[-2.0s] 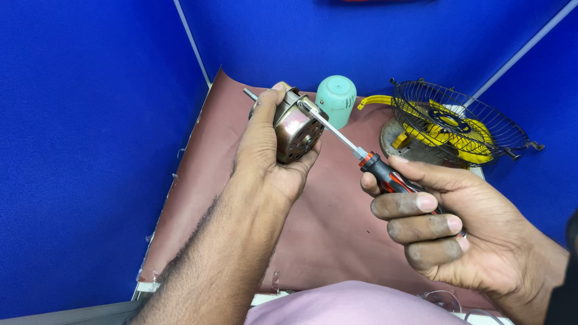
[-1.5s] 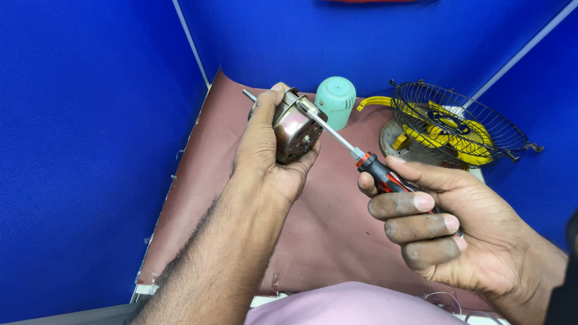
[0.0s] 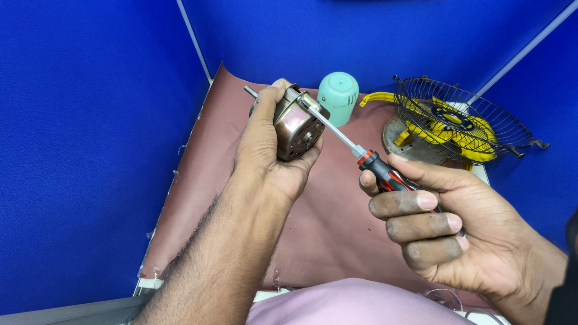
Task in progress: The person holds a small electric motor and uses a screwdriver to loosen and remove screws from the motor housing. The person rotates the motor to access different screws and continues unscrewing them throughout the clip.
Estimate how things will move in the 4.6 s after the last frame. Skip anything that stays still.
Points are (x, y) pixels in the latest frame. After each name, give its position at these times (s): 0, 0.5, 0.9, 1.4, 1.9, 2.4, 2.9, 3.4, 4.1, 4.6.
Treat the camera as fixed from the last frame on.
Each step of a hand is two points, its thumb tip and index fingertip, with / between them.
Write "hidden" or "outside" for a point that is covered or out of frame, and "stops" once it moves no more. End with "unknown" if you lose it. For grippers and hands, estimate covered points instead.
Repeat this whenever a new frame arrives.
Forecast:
red and black screwdriver: (374, 164) (373, 165) (376, 165) (377, 169) (374, 170) (377, 162) (375, 172) (375, 171) (382, 174) (374, 169)
right hand: (400, 158)/(380, 182) (394, 162)/(366, 187) (377, 178)/(382, 191) (402, 163)/(377, 189) (399, 165)/(375, 189) (381, 180)/(388, 172) (398, 169)/(370, 194) (395, 163)/(366, 190) (407, 166)/(383, 194) (399, 162)/(380, 187)

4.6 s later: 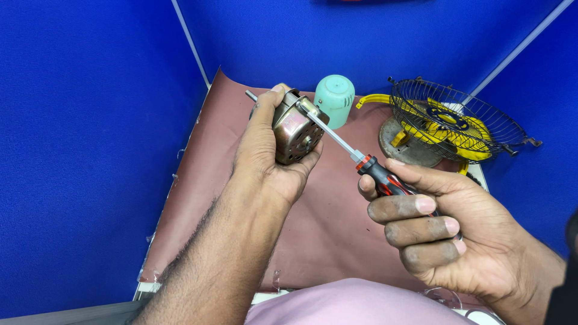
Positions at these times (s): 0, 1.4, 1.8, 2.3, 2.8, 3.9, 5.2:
small metal electric motor: (294, 127) (292, 125) (293, 126) (293, 125) (293, 124) (307, 158) (304, 158)
red and black screwdriver: (373, 170) (376, 164) (372, 164) (375, 164) (374, 164) (383, 180) (385, 169)
left hand: (280, 88)/(286, 95) (278, 86)/(286, 95) (278, 85)/(286, 92) (277, 86)/(287, 92) (278, 86)/(288, 95) (285, 124)/(299, 137) (286, 126)/(294, 136)
right hand: (398, 162)/(379, 188) (403, 155)/(384, 179) (399, 156)/(380, 180) (402, 156)/(383, 180) (401, 156)/(383, 178) (411, 174)/(386, 192) (394, 196)/(399, 171)

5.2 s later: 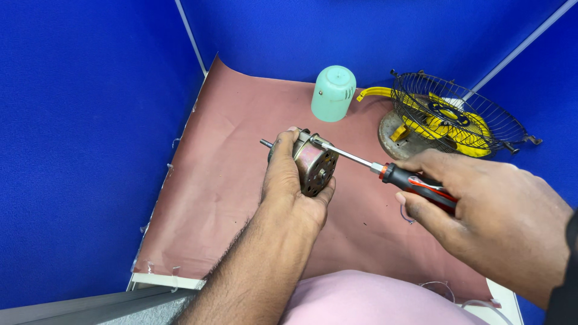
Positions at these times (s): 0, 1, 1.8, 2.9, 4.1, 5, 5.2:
small metal electric motor: (311, 162) (312, 156) (310, 157) (309, 158) (307, 151) stops
red and black screwdriver: (395, 175) (396, 185) (401, 179) (389, 186) (397, 188) (392, 180) (394, 183)
left hand: (293, 129)/(300, 139) (294, 120)/(302, 130) (292, 122)/(299, 132) (292, 122)/(298, 131) (295, 113)/(298, 121) (295, 113)/(292, 126) (295, 114)/(292, 128)
right hand: (404, 204)/(409, 178) (425, 177)/(398, 198) (410, 208)/(412, 186) (420, 183)/(395, 199) (424, 182)/(402, 210) (400, 206)/(409, 191) (391, 201)/(393, 186)

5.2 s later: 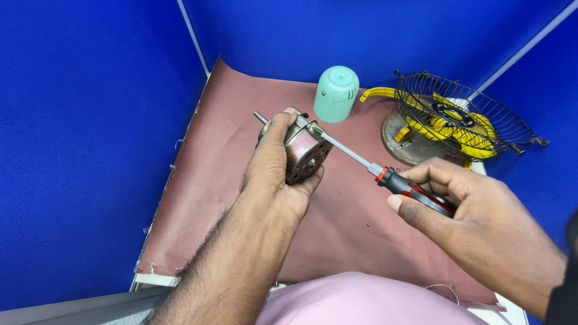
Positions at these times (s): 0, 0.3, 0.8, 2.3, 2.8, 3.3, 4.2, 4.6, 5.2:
red and black screwdriver: (391, 181) (386, 192) (382, 188) stops
right hand: (387, 199)/(390, 184) (417, 193)/(388, 219) (408, 183)/(391, 211) (403, 181)/(381, 212) (383, 210)/(390, 202) (411, 182)/(396, 214) (401, 201)/(397, 197) (415, 182)/(389, 205) (402, 189)/(394, 216)

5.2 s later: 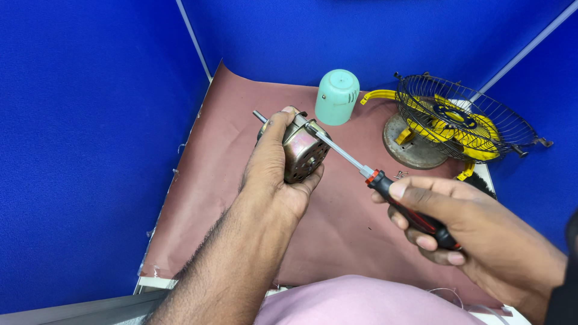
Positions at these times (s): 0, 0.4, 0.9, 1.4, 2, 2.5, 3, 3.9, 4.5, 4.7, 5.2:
small metal electric motor: (302, 148) (301, 147) (301, 147) (299, 147) (298, 147) (298, 146) (298, 146) (294, 126) (292, 118) stops
red and black screwdriver: (382, 184) (385, 182) (380, 187) (379, 186) (384, 187) (378, 187) (383, 178) (382, 182) (378, 180) (390, 167) (384, 181)
left hand: (291, 111)/(289, 121) (291, 110)/(289, 119) (292, 110)/(293, 119) (290, 109)/(290, 117) (288, 109)/(288, 119) (289, 109)/(289, 118) (288, 108)/(288, 117) (278, 93)/(285, 93) (278, 87)/(285, 91) (285, 87)/(282, 93) (280, 83)/(282, 85)
right hand: (401, 189)/(393, 215) (391, 204)/(397, 193) (410, 181)/(388, 205) (404, 184)/(384, 203) (402, 191)/(399, 224) (406, 185)/(389, 204) (392, 205)/(406, 199) (410, 178)/(390, 202) (406, 179)/(383, 207) (395, 193)/(411, 179) (412, 189)/(388, 209)

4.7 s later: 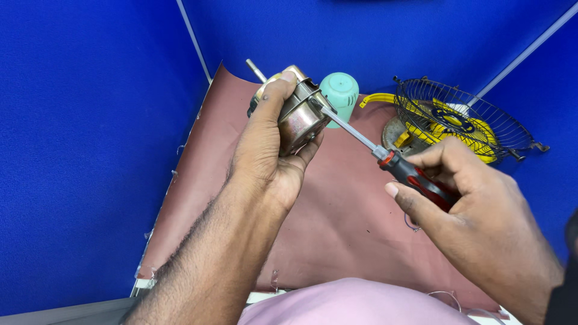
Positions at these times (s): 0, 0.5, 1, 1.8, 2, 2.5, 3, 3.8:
small metal electric motor: (294, 112) (296, 111) (296, 111) (294, 111) (290, 114) (312, 108) (338, 99) (301, 116)
red and black screwdriver: (395, 164) (388, 178) (382, 181) (389, 170) (395, 167) (404, 125) (416, 99) (399, 165)
left hand: (290, 80)/(286, 88) (285, 76)/(287, 79) (286, 79)/(288, 79) (286, 79)/(284, 86) (286, 80)/(284, 88) (306, 77)/(308, 83) (345, 68)/(350, 79) (283, 78)/(293, 88)
right hand: (399, 191)/(416, 178) (417, 186)/(392, 207) (411, 177)/(394, 211) (388, 195)/(400, 181) (399, 192)/(417, 171) (392, 126)/(385, 136) (376, 107)/(390, 120) (415, 177)/(391, 171)

